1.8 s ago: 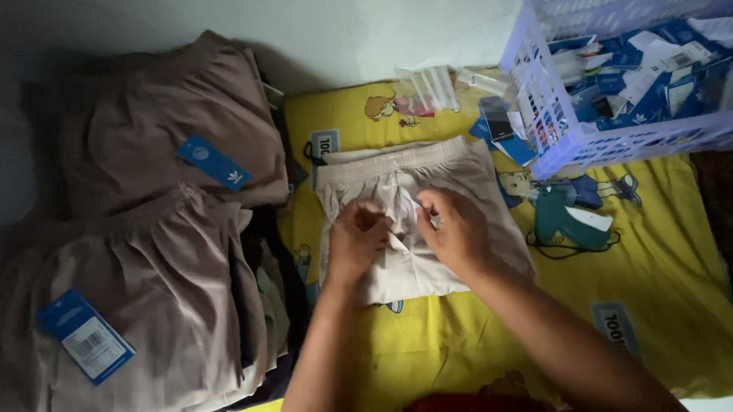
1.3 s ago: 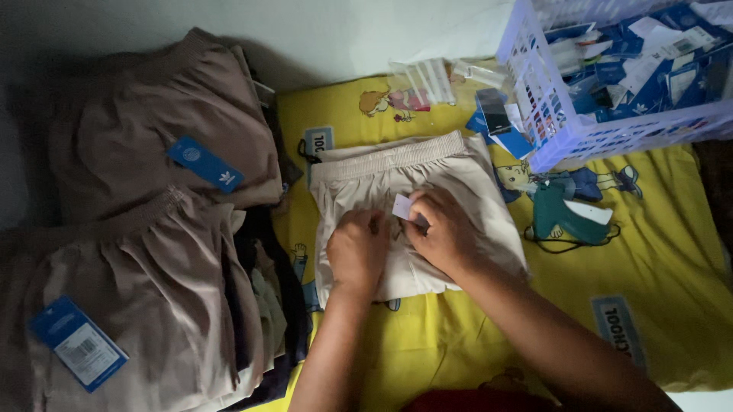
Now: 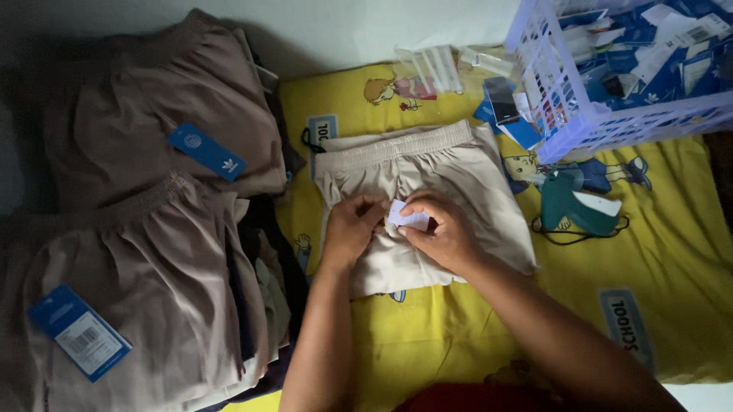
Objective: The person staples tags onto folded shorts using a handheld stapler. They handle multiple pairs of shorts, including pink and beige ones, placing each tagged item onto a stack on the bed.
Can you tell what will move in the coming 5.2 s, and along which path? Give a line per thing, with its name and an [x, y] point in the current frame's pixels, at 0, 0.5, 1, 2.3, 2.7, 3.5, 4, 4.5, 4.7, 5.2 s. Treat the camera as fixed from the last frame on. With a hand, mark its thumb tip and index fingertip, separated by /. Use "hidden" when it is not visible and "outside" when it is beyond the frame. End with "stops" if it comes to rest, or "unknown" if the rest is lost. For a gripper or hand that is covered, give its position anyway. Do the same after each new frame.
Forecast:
small white tag: [408, 215] [410, 214] [417, 209] [435, 205] [444, 199] [444, 200] [438, 206] [416, 228] stops
left hand: [387, 209]/[388, 213] [388, 208]/[390, 207] [379, 203]/[386, 213] [389, 216]/[396, 210] [396, 219]/[405, 215] [405, 221]/[399, 215] [404, 216]/[406, 213] [403, 218]/[404, 214] stops
right hand: [404, 234]/[405, 219] [406, 231]/[406, 217] [413, 234]/[414, 214] [407, 217]/[420, 212] [413, 209]/[435, 212] [411, 219]/[432, 211] [410, 234]/[424, 204] [411, 226]/[406, 228] [417, 222]/[415, 217] [409, 220]/[412, 210]

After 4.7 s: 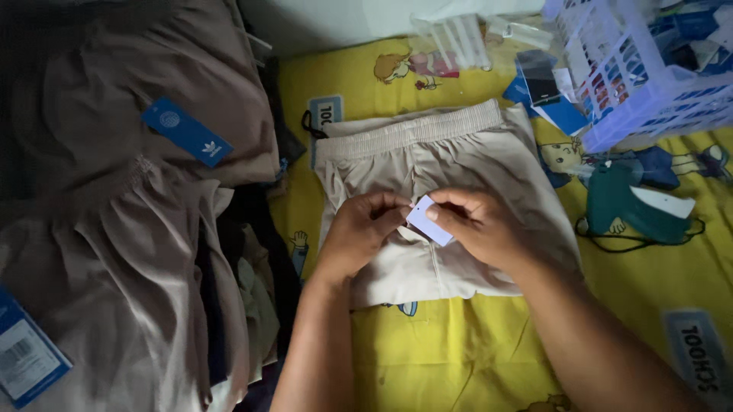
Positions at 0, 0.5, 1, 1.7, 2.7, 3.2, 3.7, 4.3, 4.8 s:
small white tag: [429, 221] [424, 222] [431, 219] [434, 217] [433, 214] [430, 213] [426, 211] [427, 210] [427, 204]
green tagging gun (stapler): [634, 207] [634, 207] [634, 207] [598, 210] [515, 201] [477, 241] [457, 241] [451, 241] [446, 237]
right hand: [429, 220]/[427, 213] [420, 217]/[424, 205] [502, 213]/[500, 186] [638, 230]/[633, 198] [516, 247]/[507, 170] [471, 255]/[462, 214] [464, 245]/[448, 212] [459, 236]/[444, 205] [459, 232]/[445, 200]

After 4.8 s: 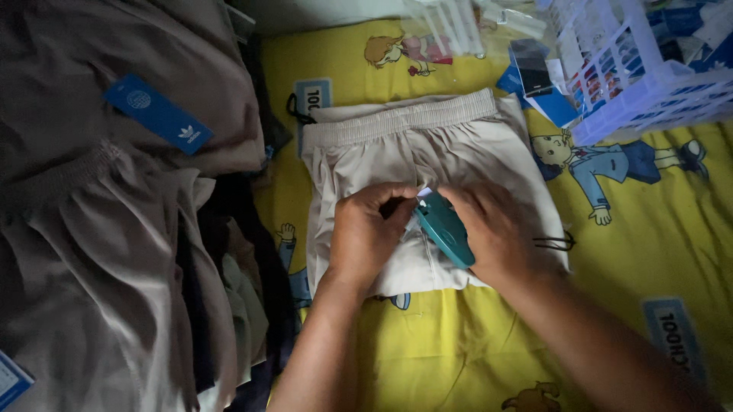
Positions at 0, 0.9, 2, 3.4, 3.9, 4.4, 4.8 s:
small white tag: [425, 196] [420, 202] [421, 217] [426, 205] [422, 201] [425, 197] [416, 198]
green tagging gun (stapler): [444, 229] [452, 233] [465, 235] [531, 219] [630, 192] [629, 200] [629, 200]
left hand: [413, 207]/[416, 196] [413, 206]/[411, 197] [426, 225]/[429, 206] [417, 203]/[413, 198] [344, 204]/[300, 170] [357, 194]/[341, 186] [328, 212]/[313, 157]
right hand: [456, 224]/[444, 191] [445, 223]/[454, 208] [443, 235]/[448, 210] [562, 233]/[537, 203] [625, 227]/[663, 182] [493, 183]/[512, 177] [505, 173]/[519, 151]

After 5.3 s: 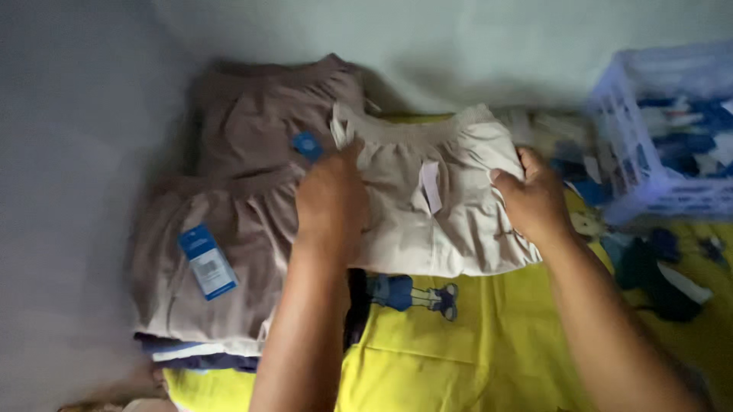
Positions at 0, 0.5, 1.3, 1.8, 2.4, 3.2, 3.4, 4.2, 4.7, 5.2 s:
folded beige shorts: [435, 195] [311, 132] [279, 123] [273, 121] [275, 115] [275, 115] [275, 115] hidden hidden hidden
small white tag: [431, 187] [296, 124] [258, 124] [250, 115] [250, 123] [250, 123] [250, 123] hidden hidden hidden
left hand: [352, 183]/[353, 167] [236, 125]/[238, 91] [280, 135]/[257, 98] [273, 129]/[246, 86] [274, 173]/[249, 136] [473, 293]/[454, 251] [513, 323]/[499, 275] outside/[684, 369] [725, 408]/outside outside
right hand: [494, 179]/[502, 160] [367, 125]/[386, 106] [289, 142]/[294, 97] [296, 137]/[297, 92] [320, 177]/[323, 150] [502, 269]/[500, 245] [545, 309]/[546, 273] [725, 385]/outside outside outside

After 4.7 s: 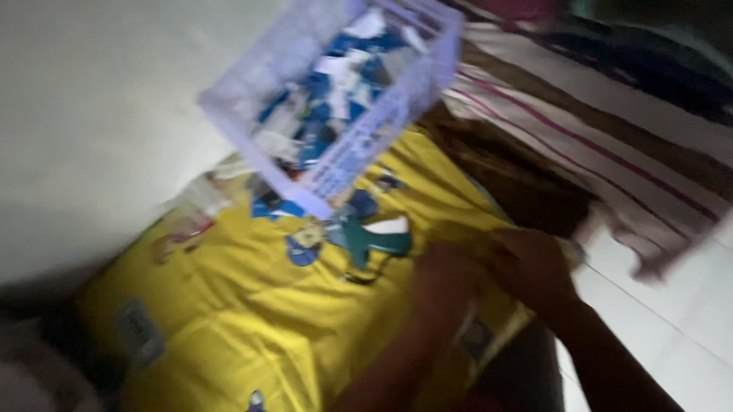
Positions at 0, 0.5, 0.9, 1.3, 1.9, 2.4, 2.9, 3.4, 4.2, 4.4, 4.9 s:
stack of assorted folded shorts: [653, 29] [653, 29] [653, 29] [653, 29] [653, 29] outside outside [703, 25] [713, 15] [704, 16] outside
left hand: [468, 293]/[469, 283] [477, 268]/[477, 251] [510, 217]/[505, 193] [555, 152]/[553, 134] [599, 74]/[561, 78] [615, 7]/[578, 29] [627, 5]/[591, 38] [582, 64]/[573, 71] [626, 38]/[570, 66] [601, 56]/[551, 88] [642, 25]/[586, 71]
right hand: [486, 258]/[489, 239] [494, 256]/[491, 246] [594, 186]/[606, 167] [616, 167]/[638, 151] [725, 94]/[720, 110] outside [686, 133]/[699, 66] [673, 170]/[674, 134] [697, 77]/[730, 67] [674, 79]/outside [658, 65]/[683, 40]

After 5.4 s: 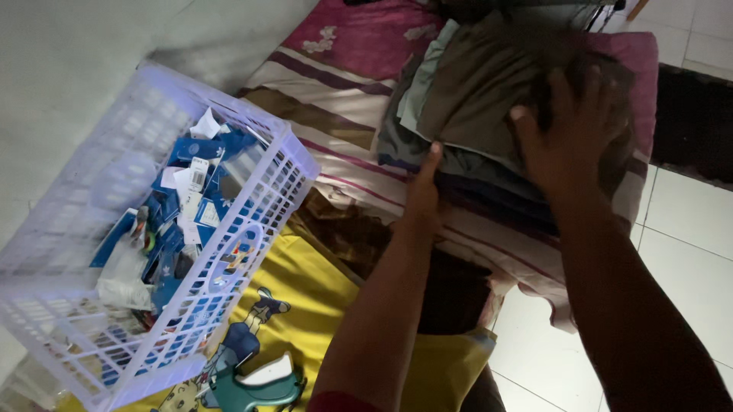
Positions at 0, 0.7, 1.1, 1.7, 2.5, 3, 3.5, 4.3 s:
stack of assorted folded shorts: [504, 120] [546, 70] [536, 112] [540, 138] [549, 144] [541, 140] [548, 141] [376, 270]
left hand: [442, 131]/[434, 152] [543, 128]/[521, 75] [605, 168]/[599, 156] [496, 89]/[482, 34] [480, 158]/[426, 115] [510, 158]/[459, 110] [494, 183]/[477, 161] [305, 310]/[241, 255]
right hand: [516, 112]/[557, 78] [551, 111]/[575, 97] [598, 145]/[615, 136] [617, 206]/[629, 200] outside/[711, 185] [579, 157]/[641, 150] [601, 169]/[672, 125] [403, 316]/[496, 272]

